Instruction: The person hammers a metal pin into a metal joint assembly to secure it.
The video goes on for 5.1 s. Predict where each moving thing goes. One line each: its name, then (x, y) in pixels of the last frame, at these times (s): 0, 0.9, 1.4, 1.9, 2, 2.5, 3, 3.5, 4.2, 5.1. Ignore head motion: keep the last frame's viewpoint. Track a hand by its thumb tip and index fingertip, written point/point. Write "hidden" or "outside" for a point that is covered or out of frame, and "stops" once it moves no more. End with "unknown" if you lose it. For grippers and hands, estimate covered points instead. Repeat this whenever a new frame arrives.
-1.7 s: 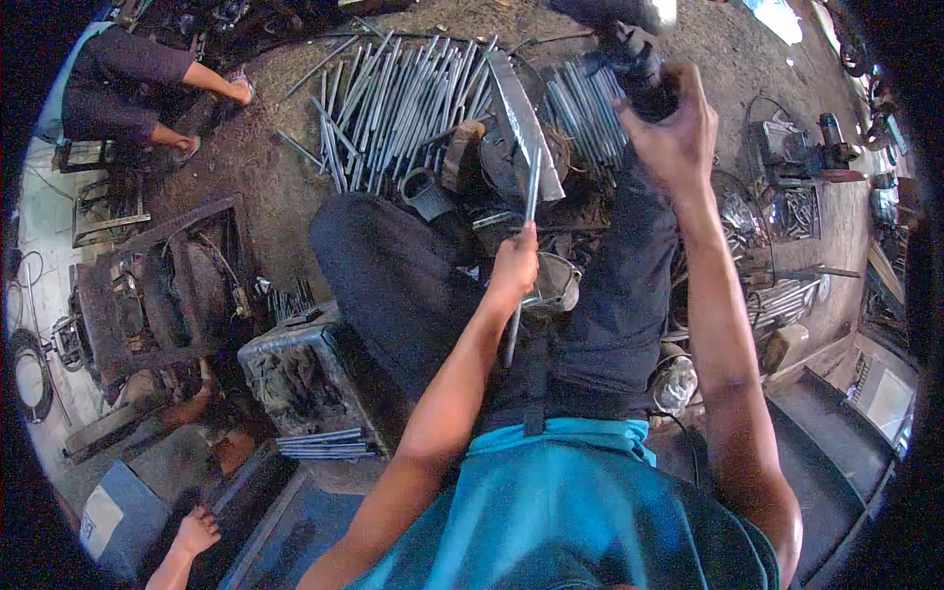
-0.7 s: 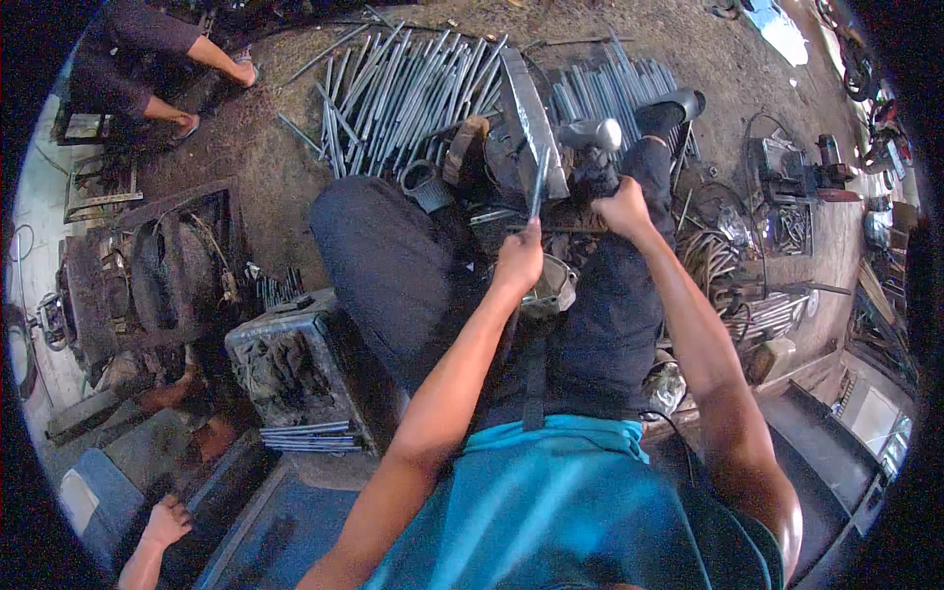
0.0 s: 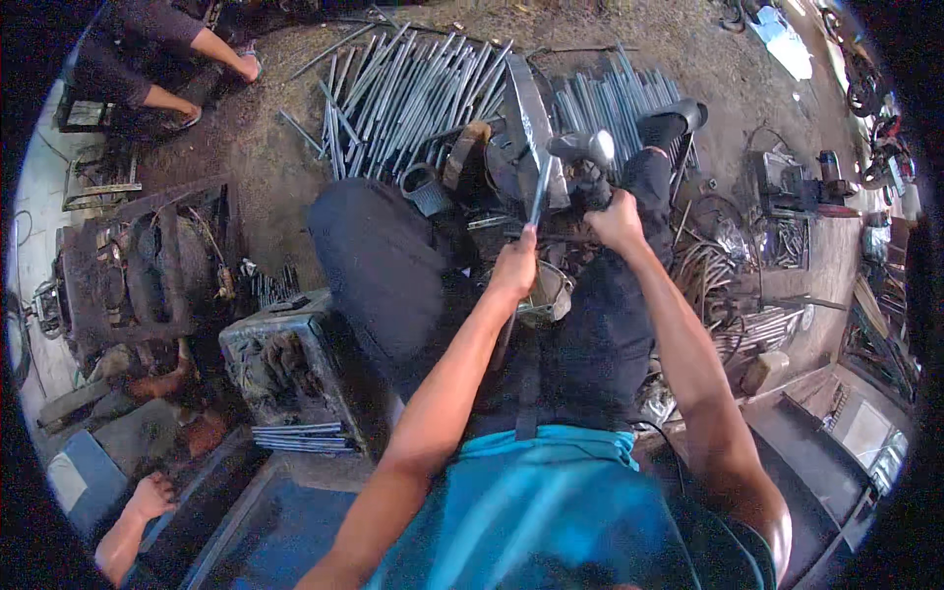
ball-peen hammer with black handle: (588, 168) (596, 143) (589, 171) (765, 88) (755, 151) (671, 121) (607, 172) (819, 118) (853, 104) (783, 131)
long steel pin: (528, 236) (532, 236) (532, 234) (524, 252) (524, 252) (530, 248) (529, 246) (522, 257) stops
right hand: (592, 211)/(601, 195) (605, 200)/(613, 184) (596, 212)/(607, 190) (660, 140)/(673, 122) (631, 145)/(644, 127) (634, 185)/(643, 174) (591, 222)/(596, 225) (722, 110)/(739, 96) (773, 106)/(778, 93) (667, 149)/(675, 144)

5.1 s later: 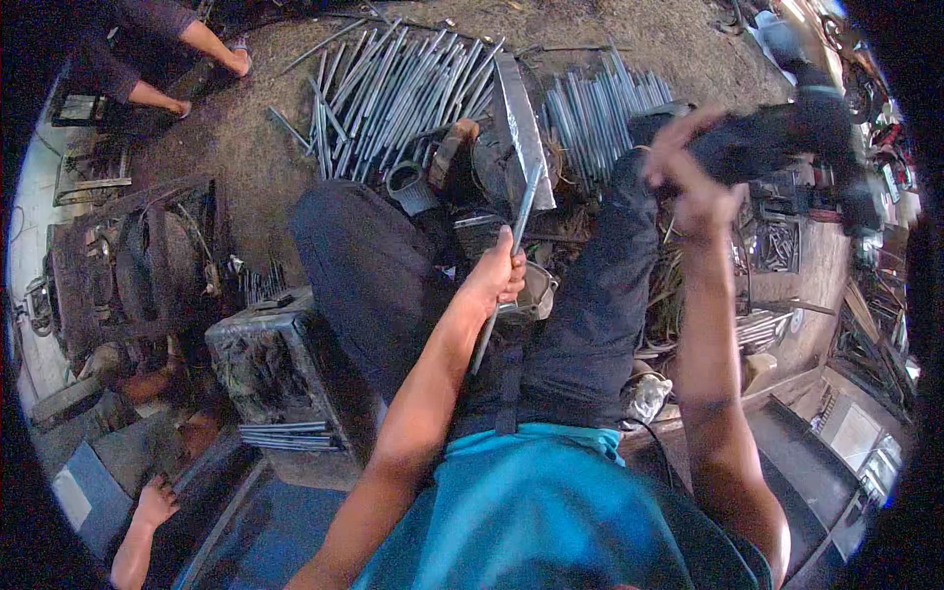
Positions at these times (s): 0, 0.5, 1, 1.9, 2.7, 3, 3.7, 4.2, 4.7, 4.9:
ball-peen hammer with black handle: (774, 140) (587, 198) (784, 108) (807, 59) (660, 74) (660, 71) (661, 65) (595, 191) (750, 45) (819, 89)
right hand: (655, 156)/(663, 151) (577, 250)/(583, 249) (798, 119)/(768, 84) (797, 24)/(779, 3) (636, 144)/(638, 142) unknown

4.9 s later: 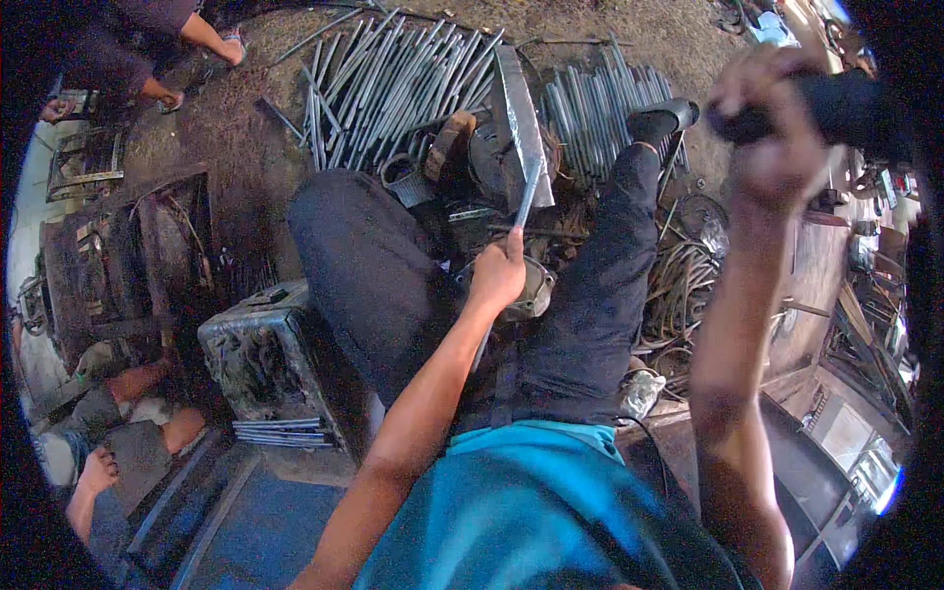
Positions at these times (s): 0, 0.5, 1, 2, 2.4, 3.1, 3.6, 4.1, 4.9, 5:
ball-peen hammer with black handle: (841, 111) (621, 136) (664, 145) (605, 199) (593, 213) (561, 223) (559, 210) (566, 206) (712, 96) (638, 141)
long steel pin: (512, 248) (520, 245) (524, 245) (525, 244) (516, 234) (542, 261) (540, 254) (518, 239) (523, 239) (530, 235)
left hand: (515, 230)/(512, 257) (525, 227)/(518, 256) (530, 225)/(525, 255) (530, 225)/(526, 259) (511, 239)/(508, 281) (549, 285)/(527, 305) (552, 269)/(532, 280) (523, 224)/(523, 238) (532, 224)/(526, 246) (540, 225)/(535, 247)
right hand: (753, 75)/(757, 71) (600, 206)/(604, 192) (618, 185)/(632, 170) (587, 241)/(595, 231) (575, 262)/(578, 258) (555, 267)/(575, 240) (559, 249)/(580, 223) (564, 245)/(583, 213) (642, 121)/(657, 115) (602, 165)/(626, 130)

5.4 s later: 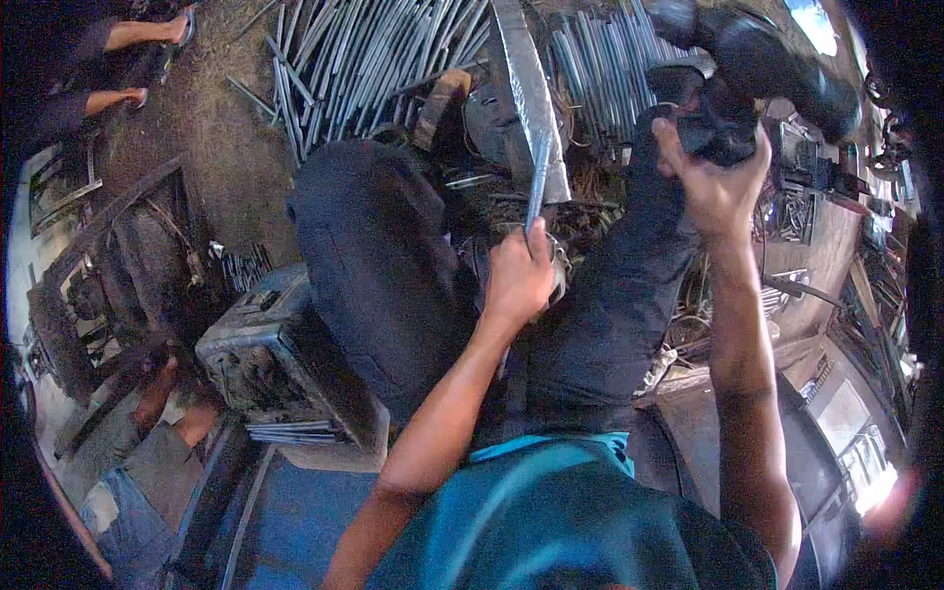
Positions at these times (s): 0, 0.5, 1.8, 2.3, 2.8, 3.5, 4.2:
ball-peen hammer with black handle: (735, 91) (746, 137) (770, 134) (682, 151) (607, 157) (673, 145) (618, 140)
long steel pin: (528, 230) (535, 227) (540, 224) (548, 235) (541, 239) (540, 228) (538, 223)
left hand: (537, 223)/(533, 246) (536, 212)/(535, 265) (547, 218)/(542, 251) (558, 221)/(549, 248) (552, 218)/(543, 239) (550, 218)/(543, 243) (539, 211)/(540, 251)
right hand: (658, 148)/(687, 83) (645, 161)/(668, 120) (653, 159)/(683, 115) (652, 167)/(676, 135) (632, 194)/(636, 157) (627, 172)/(657, 135) (629, 167)/(651, 132)

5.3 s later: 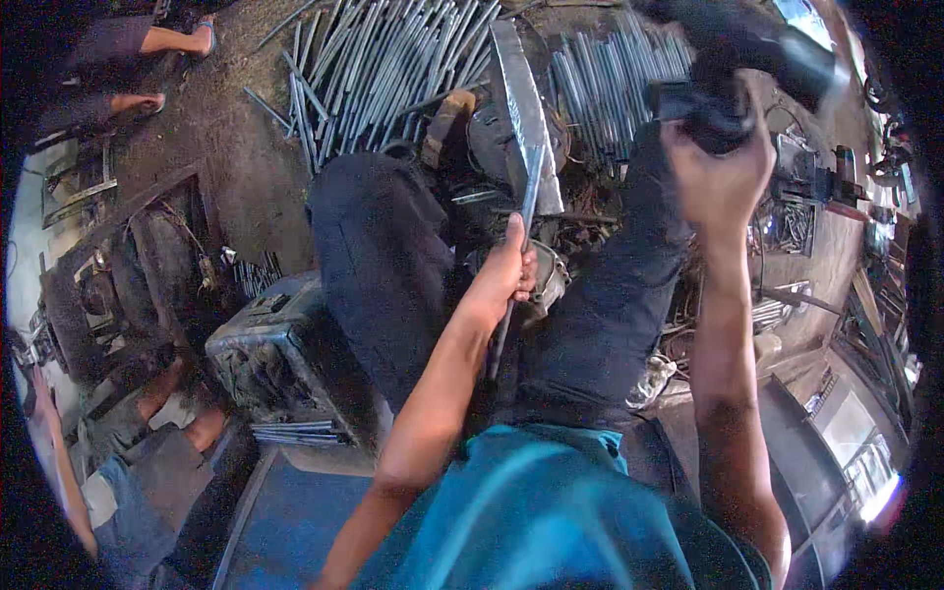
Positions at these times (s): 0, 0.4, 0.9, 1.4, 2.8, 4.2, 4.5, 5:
ball-peen hammer with black handle: (726, 74) (596, 108) (612, 130) (592, 157) (605, 157) (600, 156) hidden (637, 48)
right hand: (659, 126)/(688, 96) (630, 152)/(639, 114) (644, 172)/(649, 143) (602, 195)/(613, 165) (623, 187)/(653, 155) (612, 195)/(640, 161) (792, 56)/(808, 25) (661, 114)/(677, 72)

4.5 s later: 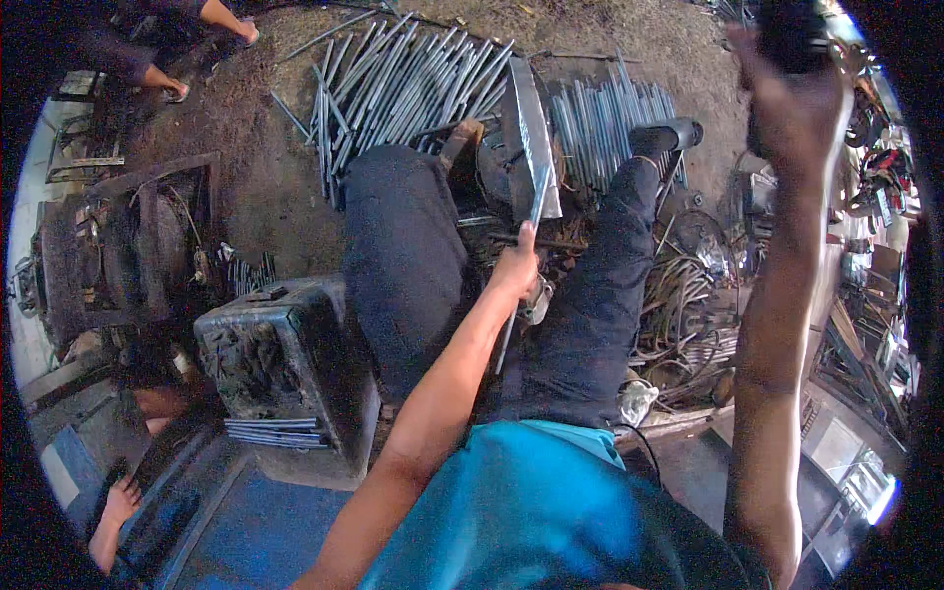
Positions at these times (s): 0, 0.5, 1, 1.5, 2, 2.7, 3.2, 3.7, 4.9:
ball-peen hammer with black handle: (789, 32) (628, 76) (605, 166) (812, 144) (739, 65) (810, 84) (604, 131) (587, 186) (640, 331)
long steel pin: (527, 254) (532, 258) (533, 247) (524, 254) (528, 257) (529, 255) (529, 254) (527, 248) (485, 264)
left hand: (527, 223)/(527, 268) (534, 232)/(530, 278) (535, 224)/(530, 263) (521, 221)/(527, 265) (524, 223)/(531, 265) (528, 226)/(536, 261) (530, 227)/(538, 260) (526, 224)/(536, 250) (481, 215)/(495, 248)
right hand: (727, 55)/(738, 33) (646, 126)/(658, 94) (605, 211)/(625, 192) (745, 142)/(756, 125) (700, 77)/(722, 63) (756, 88)/(765, 80) (629, 185)/(637, 159) (600, 221)/(623, 198) (596, 332)/(607, 301)

